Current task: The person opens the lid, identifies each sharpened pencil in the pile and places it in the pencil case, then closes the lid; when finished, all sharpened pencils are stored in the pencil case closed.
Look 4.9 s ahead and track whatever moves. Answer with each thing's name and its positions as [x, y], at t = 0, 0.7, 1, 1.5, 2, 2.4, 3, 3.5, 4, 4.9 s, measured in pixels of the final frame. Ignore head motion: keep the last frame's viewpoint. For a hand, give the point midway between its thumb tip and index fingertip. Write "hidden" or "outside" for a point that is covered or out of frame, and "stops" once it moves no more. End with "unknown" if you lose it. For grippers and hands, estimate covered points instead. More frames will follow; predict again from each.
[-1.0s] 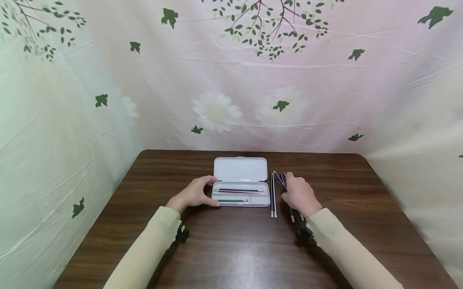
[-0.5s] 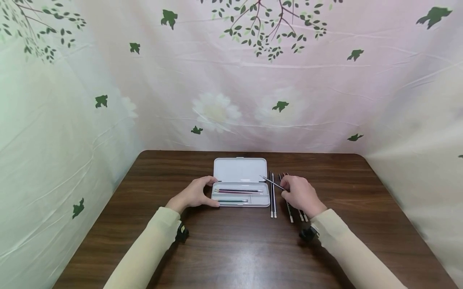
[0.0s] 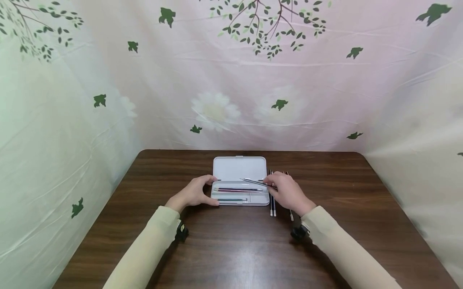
dark blue striped pencil: [261, 184] [242, 185] [237, 186] stops
dark blue striped pencil: [274, 197] [274, 197] [274, 197] [274, 197] [274, 197] [274, 197] [274, 197] [275, 194] [278, 194] [284, 192]
right hand: [270, 187] [250, 186] [243, 185] [254, 187] [271, 189] [277, 194] [278, 194] [278, 193] [281, 194] [290, 199]

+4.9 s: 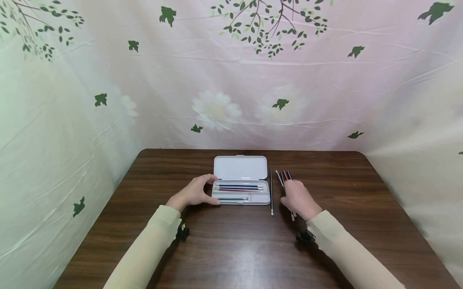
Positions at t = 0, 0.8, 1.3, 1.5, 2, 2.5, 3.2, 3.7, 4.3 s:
dark blue striped pencil: [285, 191] [270, 188] [254, 186] [250, 186] [242, 186] stops
right hand: [291, 199] [283, 193] [271, 189] [268, 189] [257, 189] [250, 187] [269, 177] [269, 176] [271, 170]

